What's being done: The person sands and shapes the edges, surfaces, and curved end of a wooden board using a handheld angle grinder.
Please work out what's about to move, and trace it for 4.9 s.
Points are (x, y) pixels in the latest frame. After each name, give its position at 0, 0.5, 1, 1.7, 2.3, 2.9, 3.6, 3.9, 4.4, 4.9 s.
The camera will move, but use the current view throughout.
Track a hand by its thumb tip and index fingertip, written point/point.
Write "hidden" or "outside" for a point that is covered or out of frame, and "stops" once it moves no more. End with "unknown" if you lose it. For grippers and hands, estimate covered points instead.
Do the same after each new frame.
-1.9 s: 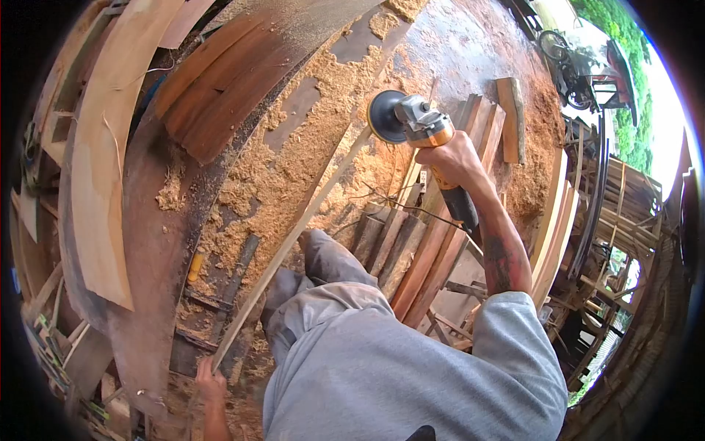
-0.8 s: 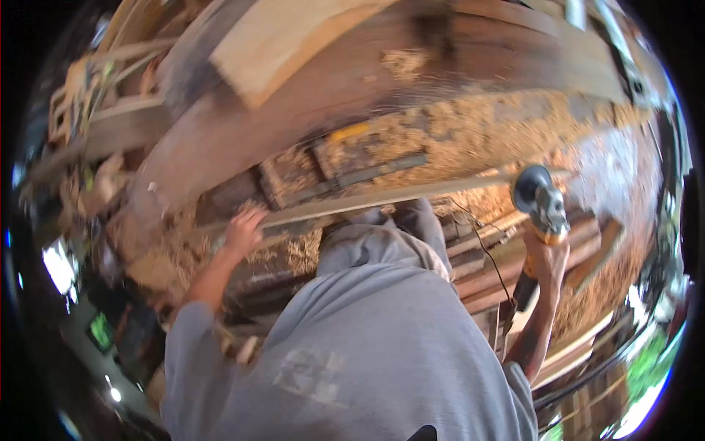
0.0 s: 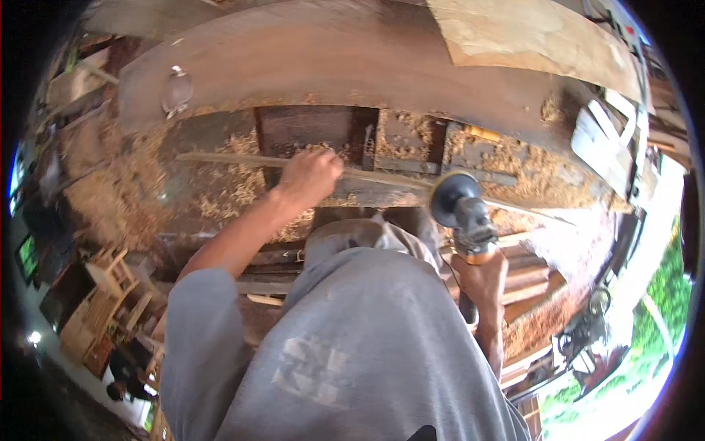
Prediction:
orange angle grinder: (475, 243) (423, 237) (543, 255) (590, 264) (548, 315) (541, 321) (539, 267) (540, 272) (545, 275) (551, 275)
long wooden board with rounded end: (361, 175) (375, 196) (414, 189) (432, 194) (501, 194) (489, 200) (544, 226) (535, 230) (529, 229) (523, 229)
left hand: (327, 172)/(332, 167) (320, 170)/(320, 167) (310, 173)/(318, 164) (303, 175)/(309, 162) (457, 185)/(462, 172) (539, 225)/(560, 216) (560, 233)/(555, 226) (555, 238)/(551, 236) (555, 241)/(550, 239) (552, 243)/(548, 241)
right hand: (458, 257)/(466, 253) (413, 252)/(430, 236) (530, 262)/(534, 259) (581, 267)/(580, 269) (539, 316)/(539, 313) (535, 324)/(534, 315) (542, 269)/(534, 260) (542, 277)/(532, 265) (547, 280)/(536, 269) (552, 281)/(542, 271)

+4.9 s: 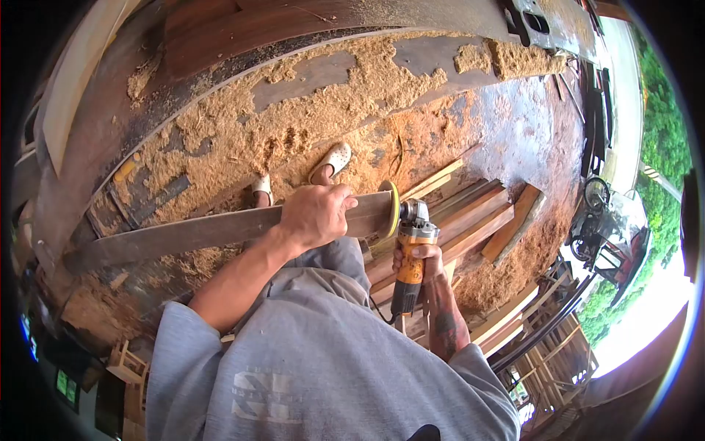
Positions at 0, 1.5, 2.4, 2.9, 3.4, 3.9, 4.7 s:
orange angle grinder: (415, 240) (443, 285) (468, 317) (494, 284) (476, 297) (475, 317) (456, 325)
long wooden board with rounded end: (237, 226) (235, 280) (240, 314) (243, 299) (265, 305) (250, 328) (265, 333)
left hand: (349, 203)/(343, 204) (386, 233)/(375, 232) (401, 284)/(391, 278) (403, 274)/(398, 270) (411, 260)/(410, 252) (443, 257)/(420, 250) (483, 294)/(464, 279)
right hand: (417, 252)/(397, 239) (431, 306)/(419, 281) (455, 341)/(449, 309) (486, 312)/(473, 281) (464, 324)/(456, 294) (456, 333)/(453, 307) (441, 340)/(441, 309)

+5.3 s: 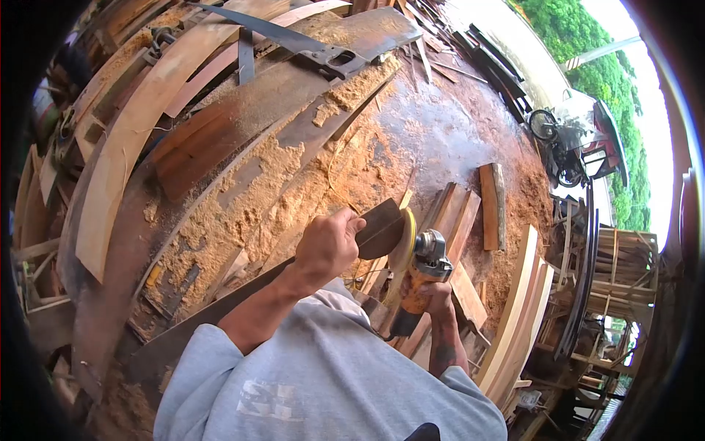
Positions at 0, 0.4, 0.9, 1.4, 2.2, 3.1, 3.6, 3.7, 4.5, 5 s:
orange angle grinder: (426, 272) (435, 263) (435, 252) (439, 249) hidden (406, 283) (386, 294) (383, 290) (411, 295) (424, 293)
long wooden board with rounded end: (259, 287) (258, 291) (254, 293) (252, 296) (252, 293) (271, 281) (281, 292) (282, 290) (284, 301) (292, 300)
left hand: (361, 220)/(356, 220) (356, 228)/(353, 229) (356, 226)/(353, 227) (353, 235)/(350, 237) (348, 231)/(343, 235) (345, 210)/(336, 215) (360, 221)/(357, 229) (361, 219)/(359, 225) (375, 229)/(370, 237) (379, 232)/(372, 239)
right hand: (426, 289)/(411, 270) (438, 283)/(419, 268) (443, 277)/(423, 262) (445, 271)/(425, 256) unknown

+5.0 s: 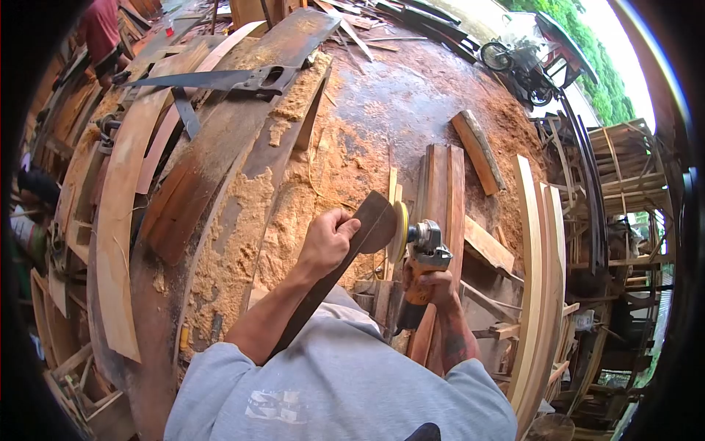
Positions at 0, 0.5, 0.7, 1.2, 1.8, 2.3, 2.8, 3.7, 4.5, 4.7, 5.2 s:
orange angle grinder: (426, 260) (413, 267) (411, 272) (408, 280) (407, 278) (427, 273) (415, 272) (409, 281) (403, 264) (407, 224) (392, 190)
long wooden board with rounded end: (303, 312) (303, 309) (306, 313) (302, 316) (303, 321) (304, 324) (293, 322) (221, 329) (230, 312) (230, 278) (240, 283)
left hand: (357, 220)/(355, 229) (357, 211)/(355, 223) (363, 215)/(362, 224) (360, 218)/(359, 225) (365, 217)/(364, 226) (371, 221)/(369, 230) (359, 212)/(360, 219) (248, 313)/(215, 290) (243, 317)/(214, 278) (258, 283)/(207, 234) (258, 275)/(229, 254)
right hand: (424, 279)/(408, 261) (403, 285)/(395, 265) (398, 288)/(393, 268) (395, 293)/(391, 272) (393, 291)/(394, 267) (422, 290)/(413, 265) (395, 285)/(398, 267) (388, 286)/(394, 280) (378, 273)/(392, 263) (382, 228)/(396, 223) (362, 192)/(367, 188)

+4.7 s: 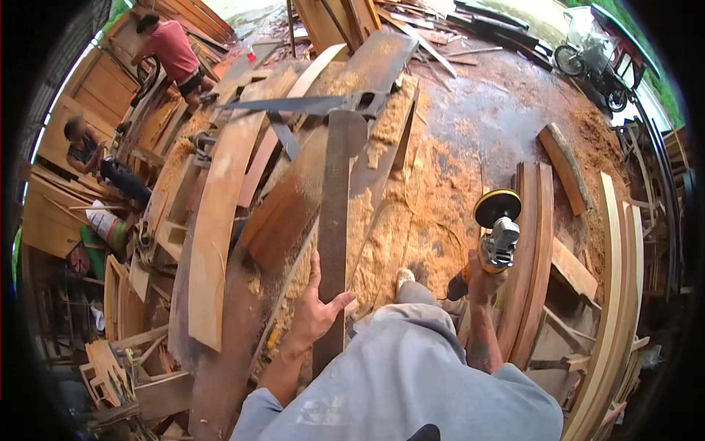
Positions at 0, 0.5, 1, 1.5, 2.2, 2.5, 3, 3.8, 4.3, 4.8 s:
orange angle grinder: (495, 249) (482, 216) (415, 239) (393, 240) (392, 239) (391, 240) (402, 237) (400, 234) (395, 238) (410, 224)
long wooden board with rounded end: (329, 289) (336, 293) (309, 285) (314, 285) (316, 281) stops
left hand: (355, 295)/(312, 250) (354, 288)/(327, 267) (323, 279)/(313, 264) (324, 282)/(315, 267) (326, 281)/(315, 266) stops
right hand: (472, 252)/(484, 247) (455, 216)/(460, 213) (399, 247)/(410, 240) (378, 248)/(389, 241) (375, 249)/(390, 239) (374, 250)/(388, 240) (383, 247)/(393, 241) (381, 243)/(395, 238) (380, 250)/(394, 238) (392, 236)/(401, 232)

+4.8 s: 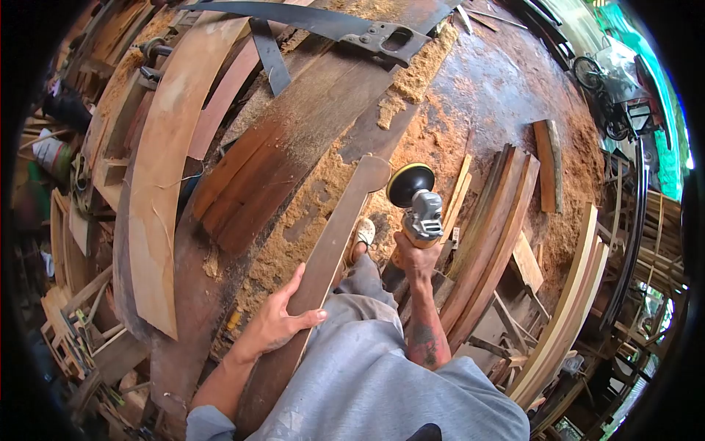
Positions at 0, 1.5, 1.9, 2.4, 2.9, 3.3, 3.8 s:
orange angle grinder: (422, 223) (413, 227) (413, 220) (425, 204) (438, 211) (417, 221) (431, 198)
long wooden board with rounded end: (306, 300) (305, 292) (305, 293) (303, 292) (304, 292) (305, 291) (302, 286)
left hand: (330, 316)/(304, 268) (323, 305)/(302, 263) (323, 309)/(303, 263) (322, 308)/(302, 262) (320, 309)/(305, 265) (322, 308)/(304, 265) (314, 305)/(302, 263)
right hand: (397, 232)/(407, 228) (392, 240)/(402, 229) (391, 240)/(402, 224) (409, 224)/(413, 211) (424, 231)/(426, 220) (395, 240)/(406, 226) (423, 220)/(422, 213)

